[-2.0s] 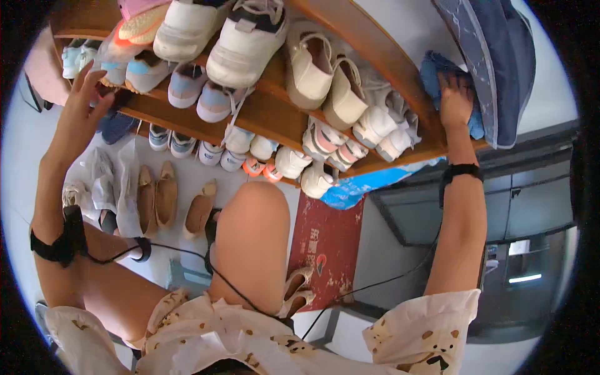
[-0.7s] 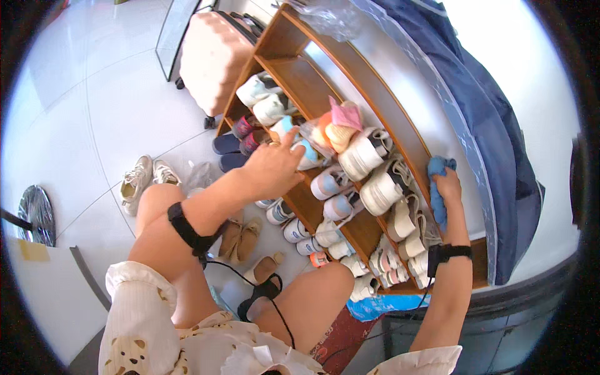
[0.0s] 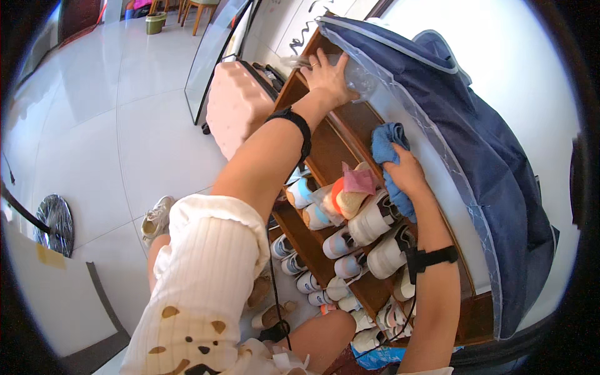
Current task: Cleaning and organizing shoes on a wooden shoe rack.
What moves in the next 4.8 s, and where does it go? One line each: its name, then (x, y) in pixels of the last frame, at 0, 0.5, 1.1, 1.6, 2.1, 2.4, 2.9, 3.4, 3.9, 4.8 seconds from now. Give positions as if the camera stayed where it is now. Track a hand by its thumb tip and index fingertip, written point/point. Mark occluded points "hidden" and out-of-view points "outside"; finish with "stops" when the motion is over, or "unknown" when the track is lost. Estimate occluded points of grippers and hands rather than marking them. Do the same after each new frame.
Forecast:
blue cleaning cloth: (389, 157) (388, 154) (339, 71) (325, 79) (353, 78) (337, 71) (325, 80) (353, 94) (375, 123) (456, 261)
crumpled clear plastic bag: (352, 77) (285, 91) (240, 115) (239, 113) (236, 113) (236, 105) (250, 114) (256, 112) (286, 111) (357, 88)
left hand: (353, 93)/(344, 54) (279, 115)/(278, 113) (239, 141)/(242, 140) (240, 137)/(242, 135) (238, 141)/(239, 136) (247, 136)/(248, 134) (256, 140)/(256, 134) (256, 137)/(258, 136) (262, 148)/(256, 136) (339, 86)/(341, 72)
right hand: (387, 161)/(392, 141) (386, 151)/(390, 135) (355, 48)/(349, 48) (329, 51)/(330, 52) (369, 49)/(356, 45) (360, 53)/(352, 52) (348, 59)/(335, 57) (345, 78)/(356, 70) (371, 120)/(369, 103) (455, 269)/(462, 251)

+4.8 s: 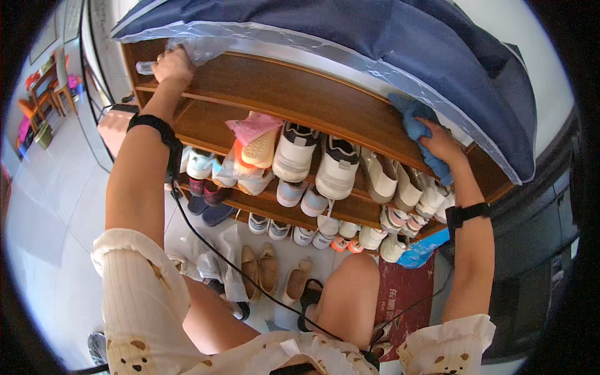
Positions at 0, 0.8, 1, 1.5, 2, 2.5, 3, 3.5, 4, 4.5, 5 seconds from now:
blue cleaning cloth: (418, 129) (446, 179) (455, 213) (440, 296) (355, 322) (356, 320) hidden hidden hidden hidden hidden
crumpled clear plastic bag: (195, 52) (213, 57) stops
cream high heel with bow: hidden hidden hidden (350, 285) (350, 285) (350, 285) (381, 280) (426, 270) (486, 247) (490, 175) (481, 172)
cream high heel with bow: (296, 283) (296, 283) hidden hidden hidden hidden (287, 279) (301, 281) (299, 271) stops
left hand: (181, 63)/(175, 50) (288, 149)/(268, 123) (303, 178)/(288, 152) (297, 222)/(293, 209) (292, 234)/(289, 223) (271, 270)/(272, 263) (281, 304)/(279, 297) (305, 291)/(299, 290) (294, 290)/(291, 278) stops
right hand: (422, 138)/(417, 116) (423, 178)/(429, 151) (447, 186)/(458, 166) (432, 303)/(444, 289) (345, 324)/(356, 315) (345, 318)/(354, 306) (345, 317)/(349, 307) (374, 312)/(378, 305) (482, 278)/(496, 269) (500, 190)/(509, 178) (480, 176)/(497, 169)

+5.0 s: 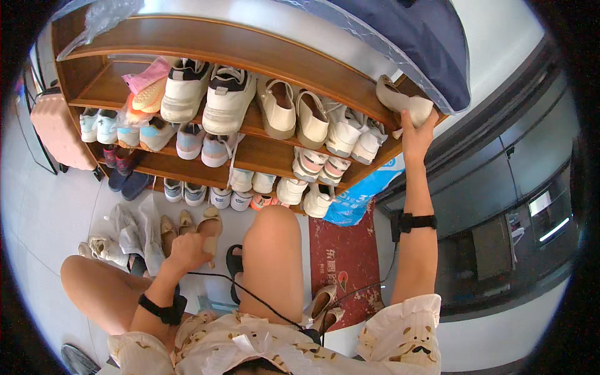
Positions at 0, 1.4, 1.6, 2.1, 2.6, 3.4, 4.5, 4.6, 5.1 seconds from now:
cream high heel with bow: (403, 101) (401, 93) (404, 96) (419, 106) stops
cream high heel with bow: (208, 232) (252, 206) (341, 143) (388, 79) (391, 82) (392, 90) stops
nude pink buckled high heel: (321, 302) (321, 302) (321, 302) (321, 302) (321, 302) (321, 302) (321, 302) (318, 300) (328, 281)
nude pink buckled high heel: (329, 320) (329, 320) (329, 320) (329, 320) (329, 320) (329, 320) (329, 320) (326, 315) (340, 300)
left hand: (209, 254)/(202, 242) (236, 255)/(222, 230) (320, 206)/(304, 161) (396, 99)/(382, 83) (394, 92)/(383, 73) (390, 95)/(384, 104) (245, 213)/(246, 206) (246, 215)/(246, 208) (296, 249)/(300, 220)
right hand: (403, 107)/(425, 101) (406, 91)/(430, 98) (407, 92)/(431, 99) (388, 122)/(416, 99) (383, 81)/(404, 77) (390, 99)/(419, 98) (298, 313)/(310, 308) (304, 312)/(314, 308) (333, 291)/(334, 285)

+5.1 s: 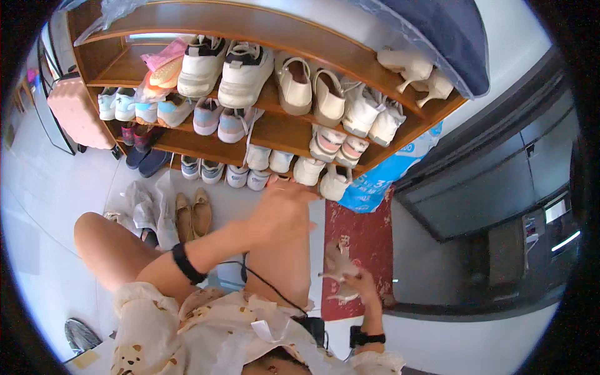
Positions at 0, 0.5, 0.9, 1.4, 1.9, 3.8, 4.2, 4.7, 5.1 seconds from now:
nude pink buckled high heel: (337, 262) (316, 212) (305, 183) (292, 146) (267, 144) (312, 131) (390, 98) (390, 56) (389, 52)
nude pink buckled high heel: (348, 284) (340, 221) (345, 198) (380, 110) (355, 41) (341, 23) (334, 23) stops
left hand: (304, 223)/(309, 194) (325, 263)/(336, 236) (313, 243)/(311, 221) (297, 219)/(295, 196) (283, 226)/(274, 198) (293, 217)/(305, 182) (362, 155)/(384, 121) (391, 79)/(388, 49) (388, 83)/(394, 52)
right hand: (343, 274)/(344, 268) (336, 268)/(344, 250) (346, 256)/(345, 231) (380, 178)/(381, 151) (368, 62)/(372, 41) (325, 13)/(358, 17) (409, 79)/(405, 76) (390, 70)/(404, 62) (392, 44)/(392, 50)

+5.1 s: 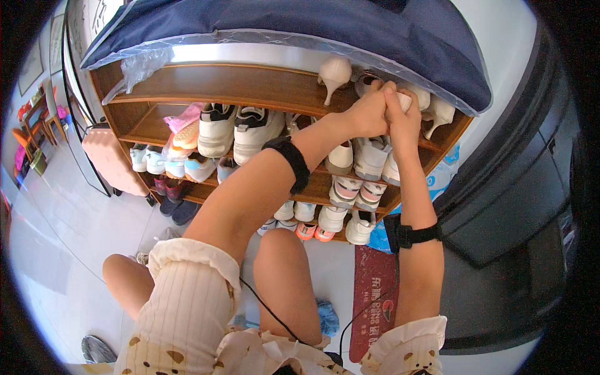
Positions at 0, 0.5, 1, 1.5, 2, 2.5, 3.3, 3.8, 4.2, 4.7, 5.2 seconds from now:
nude pink buckled high heel: (335, 73) (335, 73) (332, 71) (340, 71) (355, 74) stops
tan high heel with gold ornament: hidden hidden hidden hidden hidden hidden (216, 260) (212, 266) (203, 255) (134, 169) (220, 80)
tan high heel with gold ornament: hidden hidden hidden hidden hidden hidden (222, 253) (229, 260) (206, 241) (247, 93) (256, 82)
left hand: (394, 125)/(394, 91) (395, 108)/(398, 81) (372, 101)/(371, 71) (355, 87)/(323, 64) (360, 90)/(340, 64) (342, 103)/(324, 74) (229, 288)/(228, 286) (230, 278)/(227, 274) (213, 273)/(209, 255) (188, 218)/(172, 175) (246, 89)/(236, 74)
right hand: (387, 85)/(393, 89) (395, 77)/(405, 74) (383, 78)/(399, 77) (379, 87)/(405, 78) (382, 98)/(405, 82) (373, 112)/(411, 103) (230, 280)/(228, 266) (238, 283)/(243, 275) (273, 278)/(276, 258) (335, 96)/(342, 83) (313, 75)/(323, 51)

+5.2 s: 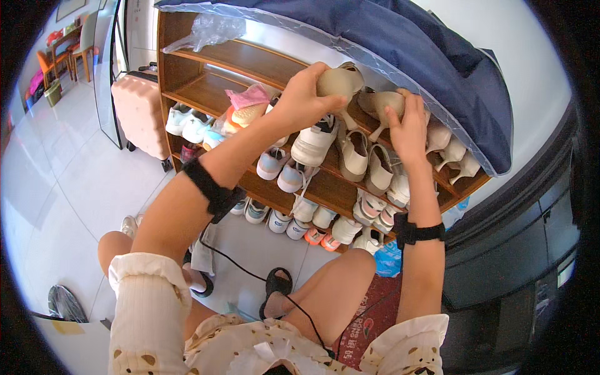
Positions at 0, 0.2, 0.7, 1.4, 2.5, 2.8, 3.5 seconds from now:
tan high heel with gold ornament: (340, 84) (349, 80) (353, 74) (355, 72) (338, 96) (338, 96) hidden
tan high heel with gold ornament: (382, 105) (384, 109) (387, 101) (388, 98) (377, 168) (323, 219) (240, 225)
left hand: (345, 99)/(335, 79) (358, 91)/(346, 74) (364, 87)/(345, 61) (364, 86)/(347, 51) (339, 158)/(334, 154) (326, 230)/(321, 208) (235, 213)/(255, 220)
right hand: (391, 106)/(405, 89) (379, 109)/(411, 98) (385, 94)/(410, 93) (381, 90)/(407, 88) (369, 207)/(410, 198) (301, 269)/(325, 258) (365, 240)/(379, 223)

